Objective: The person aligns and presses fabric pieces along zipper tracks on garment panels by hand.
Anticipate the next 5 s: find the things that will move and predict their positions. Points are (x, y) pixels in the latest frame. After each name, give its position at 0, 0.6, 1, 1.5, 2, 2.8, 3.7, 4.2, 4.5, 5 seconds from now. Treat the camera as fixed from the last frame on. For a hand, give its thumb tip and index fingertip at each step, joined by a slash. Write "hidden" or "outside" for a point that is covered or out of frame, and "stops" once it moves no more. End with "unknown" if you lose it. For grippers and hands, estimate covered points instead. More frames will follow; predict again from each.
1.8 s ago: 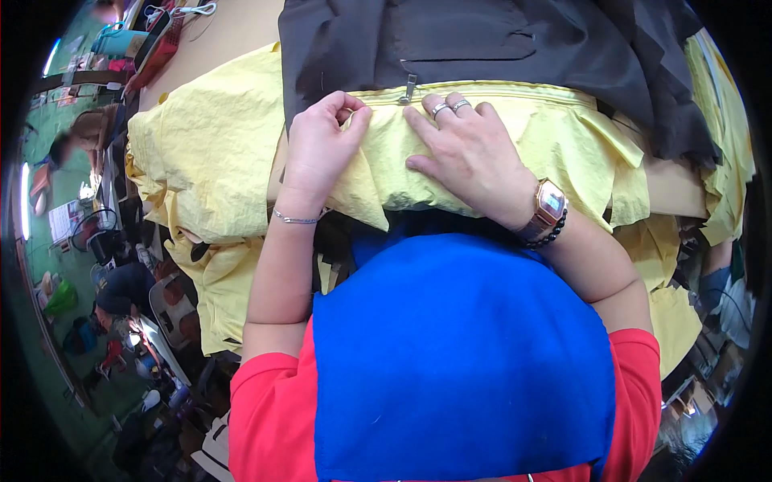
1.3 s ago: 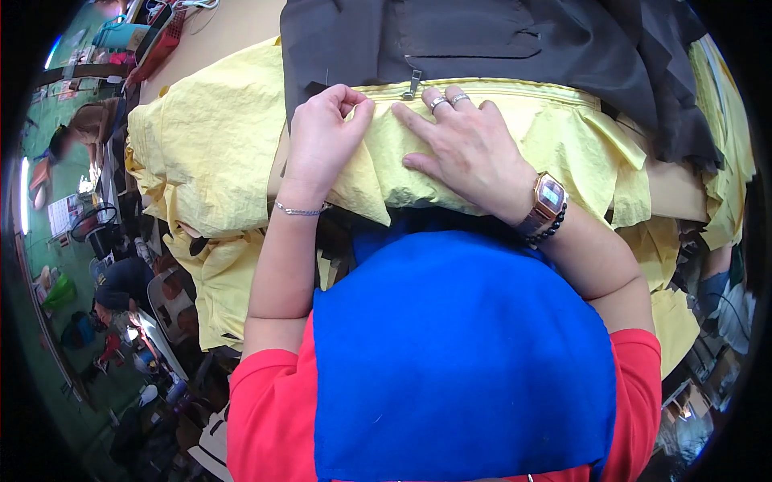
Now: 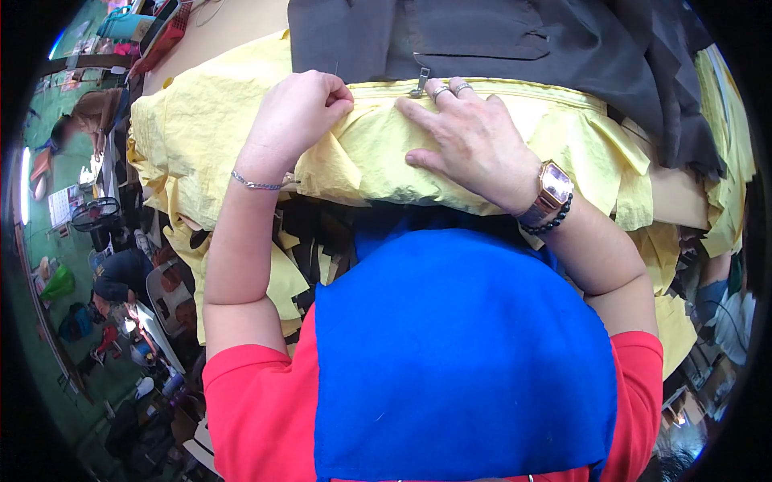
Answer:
yellow and dark fabric panel with zipper: (458, 89) (458, 91) (465, 82) (473, 84) (473, 61) (450, 77) outside (456, 26) (451, 23) (451, 23)
yellow fabric piece: (211, 127) (211, 127) (211, 127) (211, 127) (211, 127) (211, 127) (211, 127) (211, 127) (220, 136) (165, 143)
left hand: (345, 104)/(339, 101) (346, 103)/(336, 98) (346, 105)/(336, 93) (346, 106)/(348, 85) (360, 14)/(360, 14) (495, 133)/(466, 103) unknown
right hand: (414, 153)/(404, 99) (414, 154)/(403, 100) (417, 157)/(411, 101) (579, 145)/(590, 116) (584, 142)/(589, 140) outside unknown

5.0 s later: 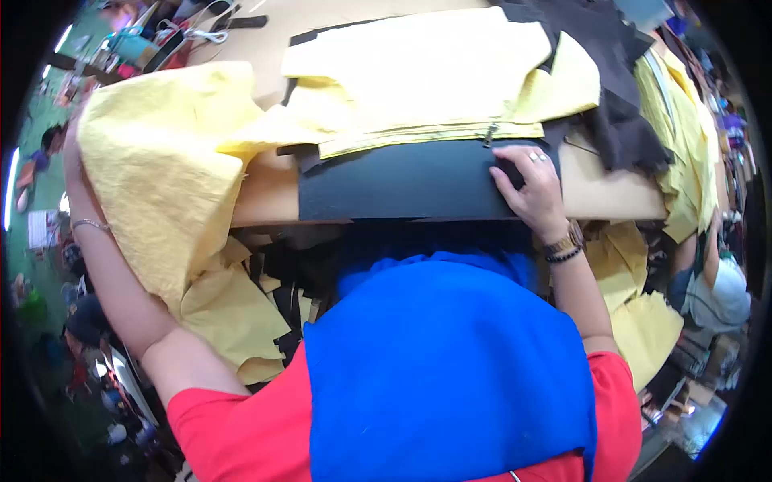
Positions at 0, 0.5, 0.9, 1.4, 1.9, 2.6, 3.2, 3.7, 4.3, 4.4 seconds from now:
yellow fabric piece: (169, 163) (211, 125) (275, 158) (282, 154) (278, 154) (279, 155) (276, 155) (276, 159) (197, 187) (158, 241)
left hand: (98, 95)/(114, 80) (91, 72)/(101, 58) (396, 128)/(357, 91) (407, 136)/(374, 96) (403, 139)/(370, 99) (399, 138)/(368, 101) (400, 139)/(370, 103) (400, 139)/(370, 102) (109, 215)/(103, 176) (85, 259)/(73, 240)
right hand: (495, 171)/(499, 154) (504, 132)/(500, 121) (486, 139)/(488, 132) (504, 120)/(498, 116) (482, 137)/(478, 119) (496, 138)/(491, 133) (498, 130)/(489, 130) (501, 144)/(493, 147) (492, 142)/(498, 140) (492, 140)/(498, 137)

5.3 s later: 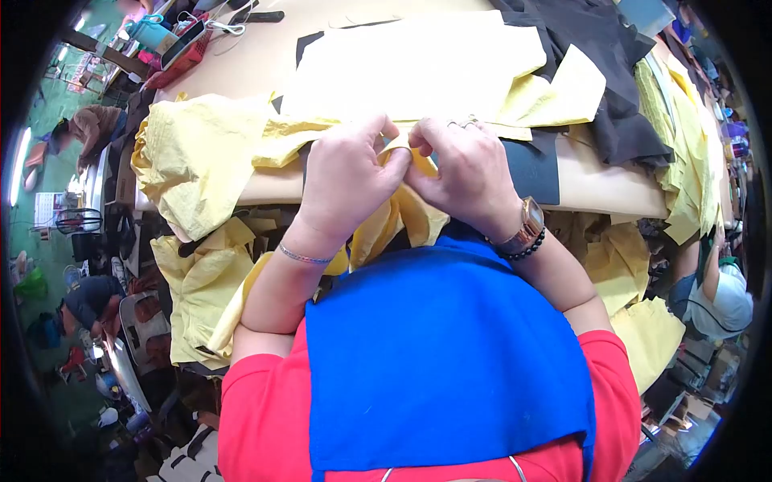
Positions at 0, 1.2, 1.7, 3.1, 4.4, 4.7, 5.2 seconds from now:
yellow fabric piece: (392, 211) (432, 192) (437, 182) (430, 171) (459, 173) (467, 171) (466, 171)
left hand: (398, 150)/(389, 141) (382, 163)/(382, 146) (406, 148)/(401, 147) (404, 133)/(392, 130) (472, 194)/(459, 134) (483, 194)/(466, 133) (487, 197)/(476, 131)
right hand: (410, 161)/(419, 143) (493, 158)/(493, 151) (466, 143)/(472, 145) (459, 134)/(465, 133) (488, 129)/(493, 132) (492, 133)/(497, 135) (514, 131)/(518, 132)

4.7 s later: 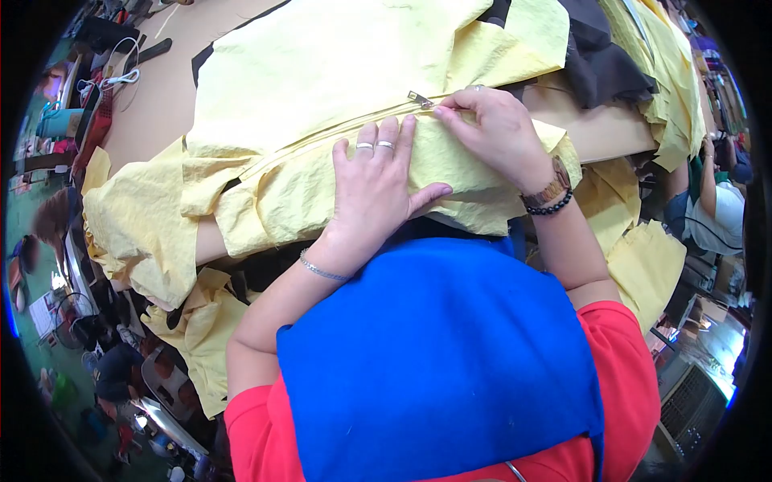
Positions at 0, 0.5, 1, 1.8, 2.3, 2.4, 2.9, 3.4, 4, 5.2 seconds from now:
yellow fabric piece: (420, 166) (419, 166) (423, 167) (420, 168) (418, 169) (418, 170) (417, 170) (373, 178) (355, 189) (337, 194)
left hand: (445, 188)/(407, 119) (451, 191)/(419, 113) (457, 188)/(426, 112) (476, 184)/(443, 108) (475, 185)/(444, 107) (475, 184)/(444, 107) (474, 184)/(444, 107) (449, 182)/(417, 113) (324, 162)/(315, 154) (291, 159)/(284, 163)
right hand: (441, 112)/(447, 110) (468, 101)/(473, 99) (469, 102)/(474, 100) (494, 102)/(496, 99) (490, 102)/(493, 100) (491, 103)/(493, 102) (490, 103)/(491, 97) (478, 102)/(475, 91) (369, 165)/(354, 142) (353, 184)/(331, 146)

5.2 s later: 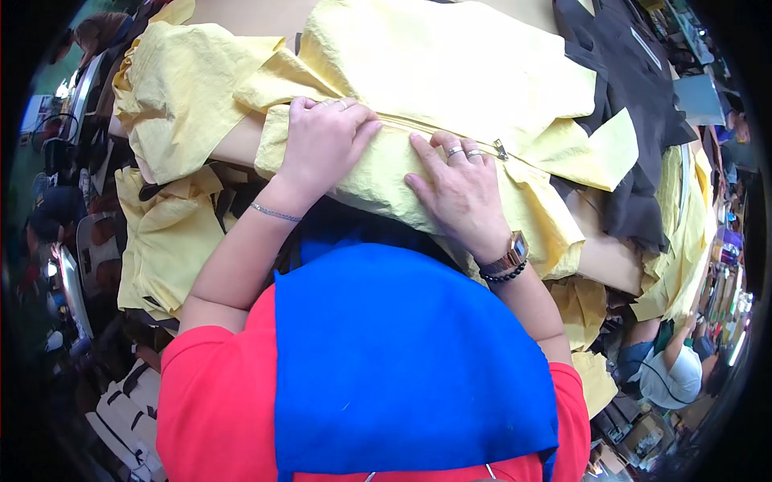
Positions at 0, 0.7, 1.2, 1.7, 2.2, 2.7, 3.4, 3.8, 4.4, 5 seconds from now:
yellow fabric piece: (396, 178) (387, 175) (379, 174) (377, 178) (372, 174) (370, 174) (365, 172) (364, 169) (451, 178) (438, 187)
left hand: (379, 124)/(368, 123) (375, 124)/(364, 123) (351, 120)/(343, 113) (348, 121)/(339, 114) (321, 117)/(319, 113) (325, 112)/(316, 113) (315, 112)/(309, 107) (315, 110)/(311, 103) (314, 110)/(318, 98) (317, 106)/(319, 98)
right hand: (412, 179)/(418, 138) (396, 174)/(401, 129) (394, 173)/(400, 128) (382, 170)/(390, 125) (374, 170)/(383, 123) (371, 170)/(376, 123) (361, 164)/(365, 119) (364, 166)/(368, 121) (325, 171)/(340, 102) (444, 210)/(474, 155)

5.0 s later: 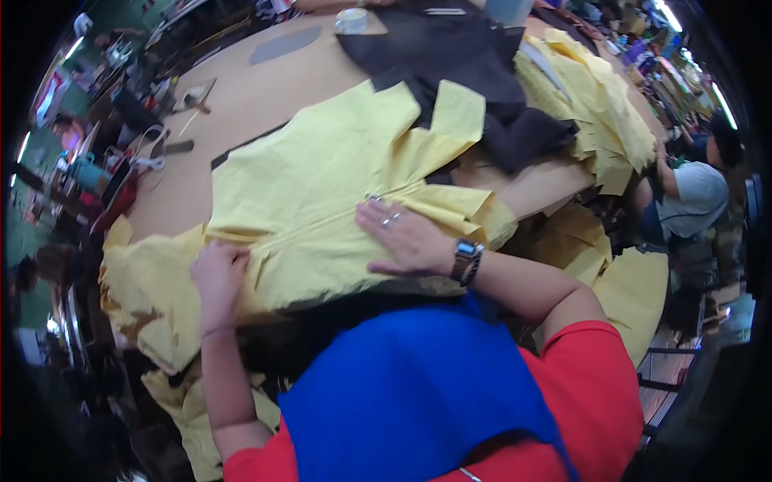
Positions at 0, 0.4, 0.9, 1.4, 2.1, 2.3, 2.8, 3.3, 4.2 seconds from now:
yellow and dark fabric panel with zipper: (326, 163) (326, 165) (303, 229) (203, 422) (202, 411) stops
yellow fabric piece: (356, 253) (349, 263) (257, 280) (202, 431) hidden hidden hidden hidden hidden
dark fabric panel with yellow edge: (489, 96) (489, 96) (489, 96) (489, 96) (461, 99) (459, 98) (462, 104) (405, 85) (332, 216)
left hand: (248, 256)/(247, 250) (331, 229)/(322, 210) (168, 272)/(169, 272) (182, 424)/(161, 426) (157, 379)/(147, 374) (172, 319)/(162, 309) (305, 266)/(294, 248) (303, 260)/(301, 241) (276, 265)/(275, 258)
right hand: (368, 265)/(360, 214) (397, 217)/(401, 181) (426, 196)/(415, 157) (397, 195)/(389, 176) (449, 83)/(459, 84) (409, 99)/(421, 99) (502, 112)/(514, 116) (363, 158)/(363, 154) (399, 210)/(395, 205)

